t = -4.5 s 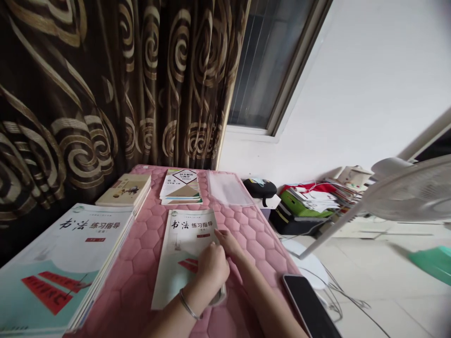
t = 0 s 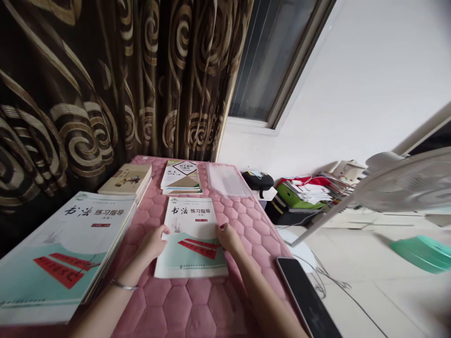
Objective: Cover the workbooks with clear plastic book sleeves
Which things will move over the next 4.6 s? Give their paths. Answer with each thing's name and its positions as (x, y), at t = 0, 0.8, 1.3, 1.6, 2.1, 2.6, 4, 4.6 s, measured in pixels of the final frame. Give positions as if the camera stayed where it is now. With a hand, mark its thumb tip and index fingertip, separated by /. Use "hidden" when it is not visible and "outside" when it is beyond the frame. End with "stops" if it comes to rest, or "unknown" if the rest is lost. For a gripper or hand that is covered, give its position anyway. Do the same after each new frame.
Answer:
white and teal calligraphy workbook: (191, 235) (191, 206) stops
left hand: (161, 241)/(168, 235) (165, 210)/(167, 209) (167, 213)/(170, 214) (172, 222)/(178, 219) (164, 230)/(173, 226) (185, 242)/(189, 236) (176, 238)/(179, 233) (182, 237)/(184, 236)
right hand: (219, 225)/(218, 230) (213, 202)/(213, 206) (216, 214)/(217, 206) (215, 218)/(210, 213) (212, 230)/(205, 226) (189, 240)/(188, 235) (206, 240)/(206, 234) (198, 237)/(199, 234)

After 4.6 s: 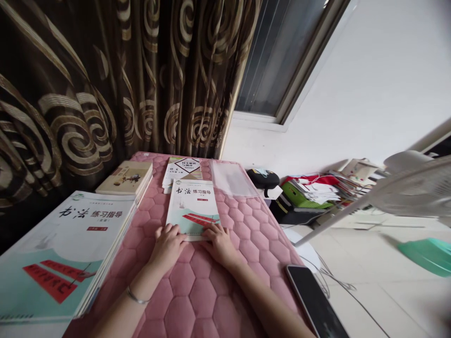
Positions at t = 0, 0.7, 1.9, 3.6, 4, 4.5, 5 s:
white and teal calligraphy workbook: (193, 208) (193, 209) (193, 208) (199, 219) stops
left hand: (184, 241)/(186, 240) (161, 238)/(169, 236) (165, 237)/(168, 238) unknown
right hand: (201, 241)/(202, 238) (224, 238)/(220, 239) (225, 240)/(220, 238) (212, 248)/(207, 245) (210, 241)/(205, 242) (198, 244)/(199, 241) (223, 240)/(221, 238)

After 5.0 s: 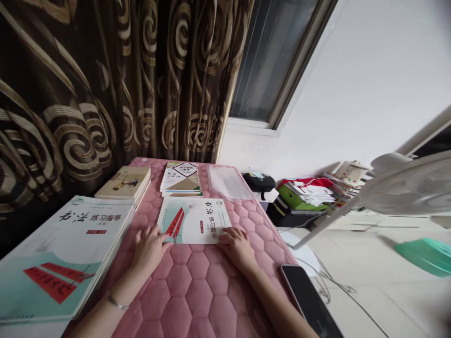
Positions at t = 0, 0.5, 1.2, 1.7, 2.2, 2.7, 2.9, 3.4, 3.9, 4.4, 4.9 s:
white and teal calligraphy workbook: (195, 220) (194, 218) (194, 218) (194, 218) (192, 219) (191, 226) (189, 241) (190, 219) stops
left hand: (168, 241)/(168, 239) (148, 244)/(162, 238) (183, 241)/(186, 239) (149, 241)/(162, 238) (194, 240)/(199, 239) (188, 248)/(192, 251) (166, 252)/(173, 254) (163, 217)/(169, 217) (166, 222)/(171, 223) (178, 252)/(186, 244) (173, 250)/(179, 247)
right hand: (220, 241)/(218, 240) (237, 241)/(228, 240) (203, 242)/(201, 237) (235, 241)/(228, 238) (212, 218)/(208, 219) (208, 209)/(207, 208) (215, 229)/(217, 230) (214, 223)/(214, 224) (215, 223)/(212, 219) (210, 243)/(203, 239) (200, 251)/(199, 245)

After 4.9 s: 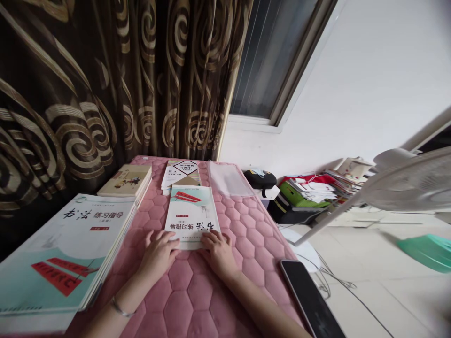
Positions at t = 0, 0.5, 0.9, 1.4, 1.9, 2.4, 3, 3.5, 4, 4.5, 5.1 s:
white and teal calligraphy workbook: (192, 215) (191, 215) (192, 216) (192, 215) (192, 216) (186, 234) (198, 218) (197, 218) (193, 218) stops
left hand: (175, 247)/(180, 244) (161, 249)/(169, 247) (182, 248)/(189, 247) (163, 247)/(167, 248) (169, 234)/(167, 237) (152, 233)/(154, 230) (178, 192)/(182, 194) (178, 203)/(183, 202) (184, 243)/(189, 245) (168, 241)/(173, 246) (159, 245)/(169, 243)
right hand: (201, 247)/(200, 242) (221, 247)/(214, 242) (194, 252)/(191, 243) (220, 247)/(214, 242) (216, 222)/(216, 225) (210, 236)/(206, 228) (206, 244)/(200, 240) (207, 242)/(200, 236) (201, 243)/(198, 240) (217, 239)/(217, 243) (226, 240)/(222, 241)

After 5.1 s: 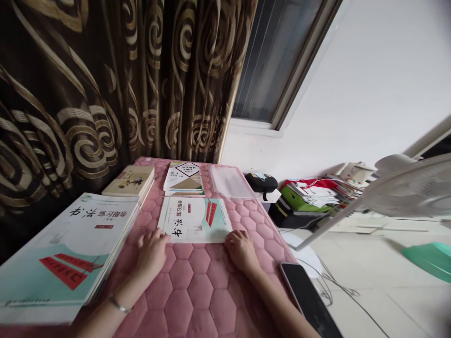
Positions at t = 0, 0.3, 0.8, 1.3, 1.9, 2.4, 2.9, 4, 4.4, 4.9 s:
white and teal calligraphy workbook: (195, 219) (194, 218) (195, 218) (193, 218) (193, 224) (194, 253) (196, 237) (196, 237) (197, 236) (197, 224)
left hand: (161, 244)/(171, 242) (187, 241)/(189, 242) (149, 245)/(169, 239) (149, 246)/(169, 240) (198, 245)/(202, 246) (160, 245)/(169, 242) (164, 226)/(171, 220) (172, 228)/(170, 222) (170, 222)/(171, 224) (177, 218)/(174, 223)
right hand: (227, 241)/(223, 242) (196, 241)/(198, 238) (236, 239)/(231, 240) (227, 231)/(224, 234) (199, 206)/(201, 200) (214, 236)/(218, 243) (220, 227)/(223, 233) (222, 227)/(222, 234) (223, 223)/(221, 233) (221, 216)/(221, 226)

